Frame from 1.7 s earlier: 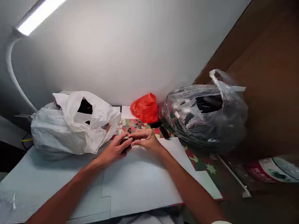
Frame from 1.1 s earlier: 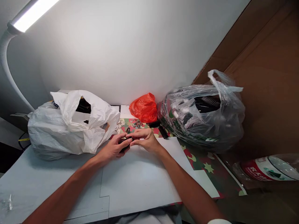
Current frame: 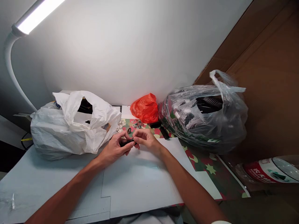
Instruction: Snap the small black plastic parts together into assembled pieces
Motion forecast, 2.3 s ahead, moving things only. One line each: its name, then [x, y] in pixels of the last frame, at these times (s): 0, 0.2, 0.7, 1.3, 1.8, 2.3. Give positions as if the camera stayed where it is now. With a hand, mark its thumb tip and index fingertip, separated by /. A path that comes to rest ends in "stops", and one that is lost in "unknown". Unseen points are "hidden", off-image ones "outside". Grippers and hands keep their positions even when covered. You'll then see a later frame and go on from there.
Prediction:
black plastic clip: [125, 142] [126, 142] [126, 141] [125, 139] [126, 143] [129, 135]
left hand: [137, 141]/[128, 143] [137, 142]/[128, 144] [135, 140]/[129, 142] [133, 138]/[129, 140] [126, 131]/[129, 139] [121, 129]/[126, 137]
right hand: [133, 138]/[134, 142] [133, 140]/[136, 143] [132, 138]/[137, 141] [131, 138]/[132, 138] [130, 144]/[130, 136] [139, 135]/[139, 129]

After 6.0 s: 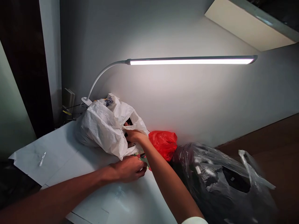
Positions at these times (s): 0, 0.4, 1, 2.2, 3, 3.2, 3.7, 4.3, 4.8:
black plastic clip: hidden hidden hidden [168, 165] [159, 162] [154, 164] [153, 164] [155, 164] [156, 162]
bunch of black plastic parts: hidden hidden [155, 132] [168, 156] stops
left hand: [143, 170]/[138, 174] [143, 169]/[139, 174] [145, 167]/[140, 173] [154, 161]/[149, 167] [159, 173]/[162, 152] [157, 169]/[161, 157] [154, 170]/[157, 161] [157, 169]/[158, 160] [157, 165]/[158, 155]
right hand: [126, 139]/[121, 127] [127, 132]/[124, 126] [158, 144]/[157, 127] [165, 167]/[165, 159] [160, 165]/[159, 156] [161, 164]/[160, 160] [99, 212]/[108, 206] [93, 210]/[109, 204] [112, 205]/[108, 203]

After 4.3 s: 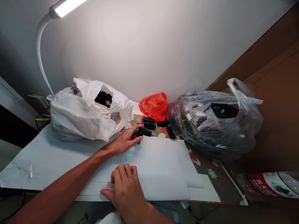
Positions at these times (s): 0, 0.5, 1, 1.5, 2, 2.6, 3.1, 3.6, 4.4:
black plastic clip: [143, 133] [142, 131] [137, 129] [138, 128] [138, 129] [139, 129] [138, 130] [135, 130] [129, 127]
left hand: [144, 137]/[146, 128] [143, 133]/[144, 124] [137, 128]/[142, 122] [139, 126]/[142, 120] [140, 126]/[143, 123] [141, 127]/[143, 123] [141, 127]/[144, 124] [139, 126]/[141, 123] [130, 121]/[134, 118]
right hand: [100, 191]/[111, 182] [113, 182]/[107, 183] [141, 131]/[143, 132] [142, 128]/[143, 130] [142, 128]/[143, 131] [142, 128]/[143, 130] [141, 129]/[143, 130] [146, 120]/[146, 118] [142, 114]/[139, 113]

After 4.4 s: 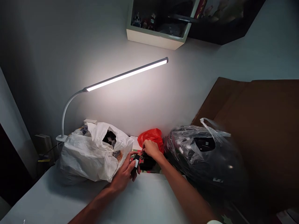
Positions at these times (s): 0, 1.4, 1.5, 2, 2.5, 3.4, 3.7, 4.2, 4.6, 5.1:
black plastic clip: [135, 164] [139, 164] [140, 164] [142, 166] [143, 164] [141, 167] [140, 167] [139, 166] [139, 166] [142, 168]
left hand: [137, 158]/[139, 155] [137, 167]/[145, 156] [136, 168]/[146, 158] [136, 170]/[148, 161] [148, 167]/[149, 159] [149, 163]/[143, 167] [149, 164]/[142, 166] [150, 166]/[141, 169] [149, 166]/[142, 170] [152, 169]/[147, 172]
right hand: [145, 149]/[143, 149] [146, 162]/[146, 159] [146, 162]/[145, 157] [146, 163]/[145, 157] [151, 160]/[146, 160] [147, 163]/[144, 164] [147, 164]/[143, 164] [145, 166]/[142, 168] [146, 165]/[146, 167] [148, 168]/[150, 171]

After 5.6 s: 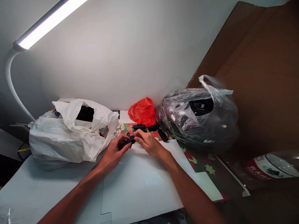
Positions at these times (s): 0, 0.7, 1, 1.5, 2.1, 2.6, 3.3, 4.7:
black plastic clip: [126, 142] [123, 146] [124, 148] [121, 145] [123, 146] [124, 148] [121, 145] [124, 145]
left hand: [132, 142]/[131, 142] [123, 150]/[126, 146] [125, 150]/[129, 150] [126, 144]/[127, 146] [128, 145]/[129, 149] [128, 147]/[129, 152] [129, 140]/[129, 148] [129, 143]/[131, 139]
right hand: [134, 136]/[135, 139] [146, 128]/[144, 128] [141, 125]/[142, 127] [128, 137]/[128, 138] [129, 139]/[129, 140] [128, 140]/[130, 141] [130, 142]/[123, 140] [147, 126]/[149, 120]

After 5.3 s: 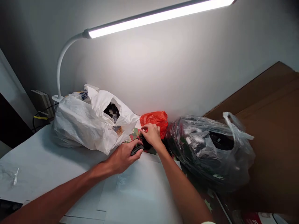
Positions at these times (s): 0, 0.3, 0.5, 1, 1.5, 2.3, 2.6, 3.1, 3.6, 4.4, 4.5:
black plastic clip: [136, 149] [137, 150] [137, 152] [135, 149] [137, 143] [138, 143] stops
left hand: [142, 151]/[144, 148] [142, 152]/[144, 150] [142, 153]/[144, 151] [140, 149]/[142, 149] [137, 141]/[141, 142] [144, 143]/[143, 140] [144, 144]/[144, 141] [145, 137]/[143, 138] [148, 140]/[139, 141] stops
right hand: [141, 130]/[141, 130] [141, 134]/[140, 133] [140, 134]/[140, 134] [137, 132]/[138, 133] [142, 144]/[141, 144] [146, 142]/[144, 144] [145, 143]/[145, 143] [145, 143]/[143, 136] [142, 144]/[139, 137] stops

